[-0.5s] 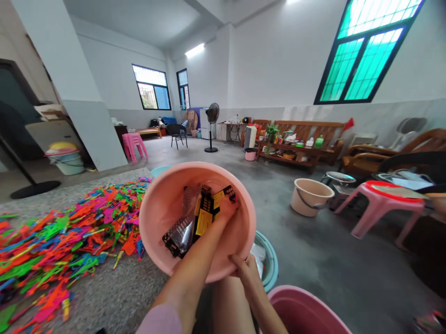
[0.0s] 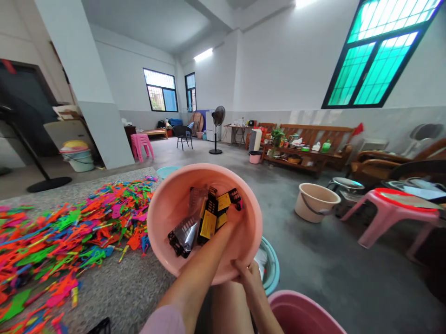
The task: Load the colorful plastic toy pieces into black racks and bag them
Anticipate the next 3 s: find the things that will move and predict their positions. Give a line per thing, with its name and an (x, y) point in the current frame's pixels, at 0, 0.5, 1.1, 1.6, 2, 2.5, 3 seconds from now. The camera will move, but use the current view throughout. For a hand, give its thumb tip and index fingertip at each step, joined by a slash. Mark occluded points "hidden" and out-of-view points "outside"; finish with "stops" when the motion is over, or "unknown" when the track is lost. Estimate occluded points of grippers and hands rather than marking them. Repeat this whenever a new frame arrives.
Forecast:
salmon pink plastic bucket: (204, 223) (199, 222) (205, 221) (200, 220) (214, 225) (212, 220) (226, 227)
bunch of black labeled racks: (213, 215) (212, 216) (210, 218) (208, 218) (216, 218) (221, 209) (218, 222)
clear plastic bag with black rack: (188, 227) (183, 235) (182, 232) (181, 231) (195, 231) (202, 205) (267, 260)
blue and pink toy piece: hidden (189, 195) (167, 202) hidden hidden hidden hidden
left hand: (249, 204)/(245, 202) (187, 206)/(186, 203) (148, 214)/(154, 208) (148, 207)/(139, 201) (169, 209)/(165, 208) (179, 219)/(174, 220) (191, 214)/(184, 222)
right hand: (233, 258)/(232, 258) (231, 255)/(232, 256) (228, 255)/(229, 254) (230, 257)/(230, 256) (224, 241)/(248, 222) (204, 240)/(222, 216) (271, 298)/(269, 268)

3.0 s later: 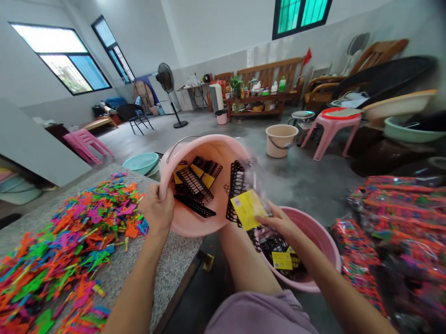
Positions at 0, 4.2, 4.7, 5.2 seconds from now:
salmon pink plastic bucket: (205, 186) hidden hidden outside

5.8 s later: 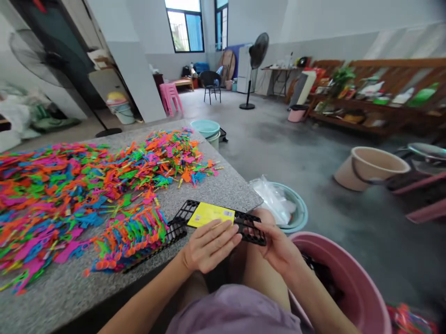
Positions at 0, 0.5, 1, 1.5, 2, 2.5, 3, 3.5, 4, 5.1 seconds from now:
black rack with yellow label: (220, 222) (224, 205) (221, 213) (242, 194) stops
blue toy gun piece: hidden hidden hidden hidden (197, 178) (194, 178) (198, 202) (184, 214) (172, 225) hidden
left hand: (226, 246)/(232, 239) (214, 203)/(224, 200) (213, 210)/(229, 208) (237, 233)/(231, 212) (208, 241)/(200, 225) (205, 247)/(197, 229) (207, 247)/(199, 228) (167, 242)/(171, 221) (171, 233)/(171, 212) (167, 224)/(170, 217)
right hand: (251, 223)/(248, 220) (238, 228)/(233, 225) (213, 234)/(219, 205) (263, 199)/(260, 195) (223, 213)/(223, 203) (204, 185)/(200, 176) (208, 199)/(205, 199) (187, 228)/(185, 228) (178, 238)/(176, 234) (195, 194)/(197, 193)

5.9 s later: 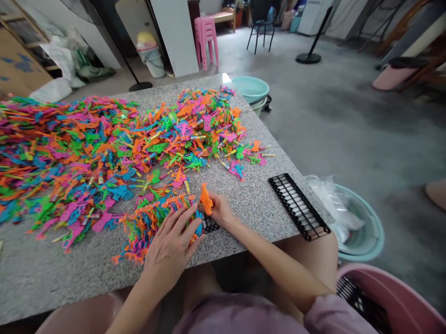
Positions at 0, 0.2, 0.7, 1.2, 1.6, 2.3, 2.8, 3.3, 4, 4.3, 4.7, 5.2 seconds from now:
orange toy gun piece: (206, 199) (202, 200) (206, 191) (206, 202) (197, 201) (202, 209) hidden hidden hidden hidden hidden hidden
pink and blue toy gun piece: (236, 170) (236, 170) (236, 170) (236, 170) (236, 170) (236, 170) (240, 187) (240, 188) (230, 200) (216, 219) (207, 223) (202, 222)
green and pink toy gun piece: hidden hidden hidden hidden hidden hidden hidden hidden (247, 156) (247, 156) (247, 156) (243, 166)
left hand: (199, 234)/(202, 222) (199, 233)/(202, 222) (199, 234)/(202, 223) (199, 233)/(203, 222) (202, 234)/(207, 225) (201, 233)/(208, 220) (202, 234)/(205, 218) (203, 235)/(209, 219) (203, 229)/(206, 216) (203, 229)/(206, 214) (206, 231)/(210, 214) (203, 223)/(207, 214)
right hand: (199, 209)/(200, 206) (201, 209)/(199, 208) (200, 205)/(202, 200) (200, 208)/(202, 206) (198, 206)/(197, 208) (195, 210)/(194, 206) (223, 208)/(216, 203) (198, 212)/(194, 213) (229, 207)/(228, 201) (207, 227)/(209, 225) (207, 231)/(203, 224) (241, 173)/(240, 166)

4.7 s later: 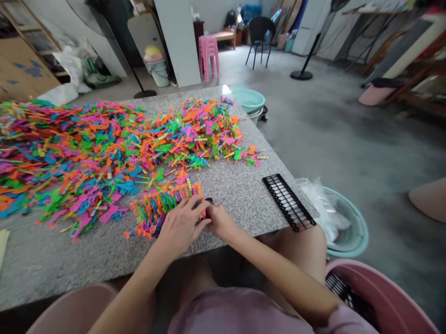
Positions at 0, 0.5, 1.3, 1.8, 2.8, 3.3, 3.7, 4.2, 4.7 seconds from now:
green and pink toy gun piece: (242, 155) (239, 166) (228, 190) (208, 194) hidden hidden hidden hidden hidden
green toy gun piece: hidden hidden (237, 154) (237, 154) (237, 154) (224, 181) (235, 188) (206, 213) (206, 214)
left hand: (205, 222)/(209, 206) (203, 214)/(206, 207) (202, 219)/(204, 209) (202, 219)/(204, 209) (197, 219)/(203, 210) (199, 217)/(203, 210) (201, 219)/(200, 212) (201, 217)/(200, 207) (201, 217)/(202, 199)
right hand: (205, 225)/(201, 219) (238, 174)/(236, 168) (232, 196)/(229, 195) (200, 203)/(198, 197) (218, 177)/(210, 170) (233, 192)/(226, 191) (235, 200)/(232, 197) (205, 216)/(203, 212) (205, 217)/(205, 215)

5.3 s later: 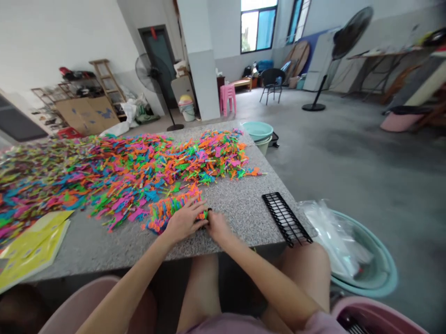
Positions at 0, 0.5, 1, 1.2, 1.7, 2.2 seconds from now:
orange and blue toy gun pieces: (254, 172) (247, 173) (237, 189) (229, 197) (230, 198) (237, 201)
left hand: (206, 222)/(207, 211) (205, 222)/(207, 213) (206, 222)/(207, 214) (206, 221)/(206, 214) (209, 223)/(209, 212) (220, 224)/(216, 203)
right hand: (206, 224)/(205, 220) (257, 176)/(252, 171) (242, 199)/(240, 197) (237, 206)/(235, 204) (239, 208)/(236, 207) (254, 216)/(247, 210)

